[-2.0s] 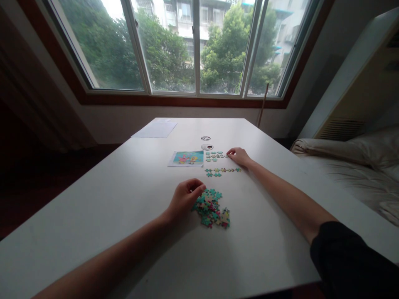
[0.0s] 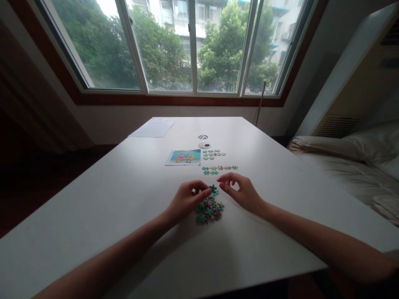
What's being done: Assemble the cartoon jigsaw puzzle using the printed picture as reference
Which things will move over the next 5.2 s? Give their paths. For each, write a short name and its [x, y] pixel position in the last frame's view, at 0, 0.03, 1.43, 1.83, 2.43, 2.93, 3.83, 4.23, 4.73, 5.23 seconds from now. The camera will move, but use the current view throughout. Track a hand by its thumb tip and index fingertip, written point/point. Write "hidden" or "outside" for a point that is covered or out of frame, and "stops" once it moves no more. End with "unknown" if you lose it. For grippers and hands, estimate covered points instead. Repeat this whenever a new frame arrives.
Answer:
teal puzzle piece: [213, 189] [213, 189] [224, 149] [223, 150] stops
teal puzzle piece: hidden hidden hidden hidden hidden hidden [208, 189] [209, 190] [209, 186] [218, 170]
left hand: [212, 192]/[209, 196] [211, 190]/[209, 195] [199, 181]/[198, 186] [199, 181]/[197, 186] [199, 181]/[197, 186] [201, 182]/[199, 187] [202, 185]/[201, 189] [204, 189]/[204, 194] [208, 188]/[207, 193] [201, 181]/[202, 186]
right hand: [220, 187]/[218, 184] [220, 186]/[218, 184] [227, 151]/[228, 152] [225, 150]/[226, 151] [224, 149]/[223, 148] [216, 190]/[212, 186] [218, 194]/[217, 188] [215, 194]/[216, 191] [213, 183]/[212, 183] [221, 174]/[222, 176]

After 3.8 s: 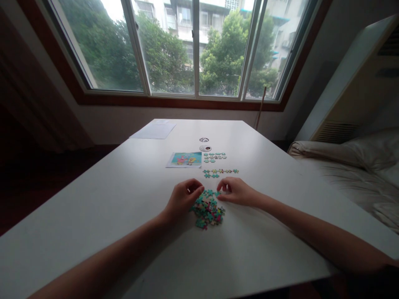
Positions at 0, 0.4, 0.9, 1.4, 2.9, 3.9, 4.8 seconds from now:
teal puzzle piece: [210, 193] [210, 193] [212, 190] [221, 174] [228, 154] stops
right hand: [220, 198]/[219, 192] [217, 198]/[217, 195] [215, 187]/[214, 187] [223, 177]/[224, 180] [231, 153]/[231, 153] [214, 193]/[211, 190] [210, 191]/[214, 188]

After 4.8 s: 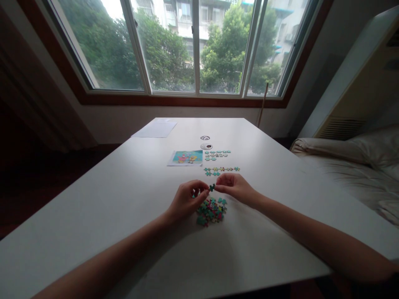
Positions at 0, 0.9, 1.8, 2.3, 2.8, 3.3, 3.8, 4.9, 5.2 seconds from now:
teal puzzle piece: [212, 188] [227, 169] [212, 182] stops
teal edge puzzle piece: hidden hidden hidden [226, 204] [224, 204] [225, 203] [226, 203] [220, 183] [229, 174]
left hand: [209, 191]/[209, 194] [203, 184]/[201, 188] [204, 184]/[203, 189] [205, 187]/[205, 191] [207, 194]/[211, 195] [209, 198]/[213, 199] [208, 196]/[211, 199] [210, 189]/[209, 193] [206, 186]/[205, 191]
right hand: [214, 190]/[217, 187] [233, 168]/[232, 172] [217, 182]/[215, 182] [223, 191]/[220, 192] [227, 205]/[222, 202] [229, 206]/[225, 203] [228, 203]/[228, 201] [225, 183]/[226, 186] [232, 175]/[233, 178]

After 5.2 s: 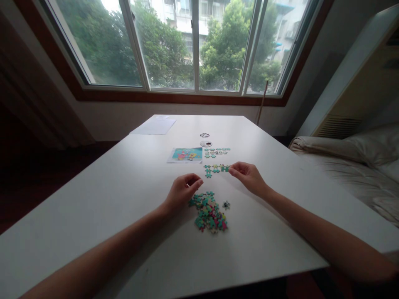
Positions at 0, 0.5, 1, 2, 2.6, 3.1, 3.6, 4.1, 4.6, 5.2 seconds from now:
teal edge puzzle piece: [225, 169] [224, 163] [233, 154] [231, 148] stops
left hand: [202, 181]/[201, 186] [202, 182]/[201, 187] [201, 181]/[200, 186] [201, 181]/[200, 186] [202, 181]/[201, 186] [204, 183]/[205, 184] [204, 182]/[209, 176] [203, 180]/[207, 177] [199, 178]/[201, 176] [205, 179]/[207, 177]
right hand: [229, 170]/[230, 173] [228, 163]/[229, 165] [235, 153]/[234, 154] [233, 147]/[232, 147] [216, 181]/[212, 181] [218, 179]/[210, 177] [220, 175]/[214, 174] [214, 175]/[208, 169] [219, 178]/[211, 173] [220, 178]/[214, 174]

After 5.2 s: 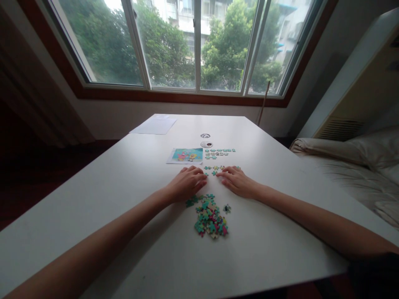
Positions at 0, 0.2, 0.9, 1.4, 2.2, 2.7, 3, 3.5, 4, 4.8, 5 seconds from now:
pink and teal puzzle piece: hidden hidden hidden hidden [224, 228] [224, 194] [220, 192] [218, 188] [233, 171] [209, 181] [209, 181]
left hand: [206, 182]/[208, 180] [209, 182]/[211, 178] [212, 179]/[213, 176] [216, 180]/[217, 176] [197, 197]/[207, 193] [212, 195]/[215, 196] [217, 192]/[216, 198] [215, 189]/[213, 194] [198, 178]/[197, 183] [196, 181]/[196, 184] [200, 185]/[204, 184]
right hand: [222, 181]/[216, 176] [222, 180]/[216, 176] [227, 175]/[222, 172] [227, 175]/[222, 172] [227, 239]/[224, 224] [227, 202]/[222, 194] [223, 201]/[216, 190] [223, 188]/[223, 191] [237, 172]/[236, 176] [215, 178]/[215, 179] [215, 180]/[215, 182]

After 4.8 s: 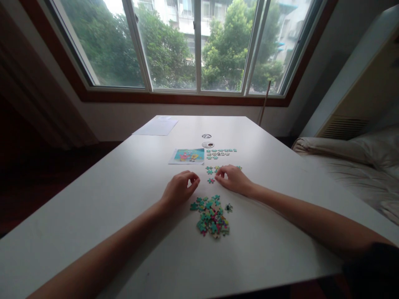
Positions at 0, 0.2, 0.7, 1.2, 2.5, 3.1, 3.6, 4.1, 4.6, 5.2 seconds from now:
puzzle piece with dark spot: [229, 208] [229, 208] [229, 208] [229, 208] [220, 188] [217, 181] [234, 172] [234, 171] [235, 153] [234, 154]
left hand: [198, 180]/[199, 183] [202, 184]/[206, 183] [203, 186]/[208, 180] [204, 186]/[207, 182] [218, 190]/[217, 194] [217, 187]/[215, 193] [204, 181]/[203, 185] stops
right hand: [217, 178]/[217, 179] [217, 180]/[217, 181] [214, 177]/[214, 178] [224, 198]/[223, 196] [222, 187]/[220, 182] [220, 187]/[221, 188] [238, 174]/[241, 177] [237, 174]/[239, 177] [237, 154]/[237, 156] [235, 154]/[235, 153]

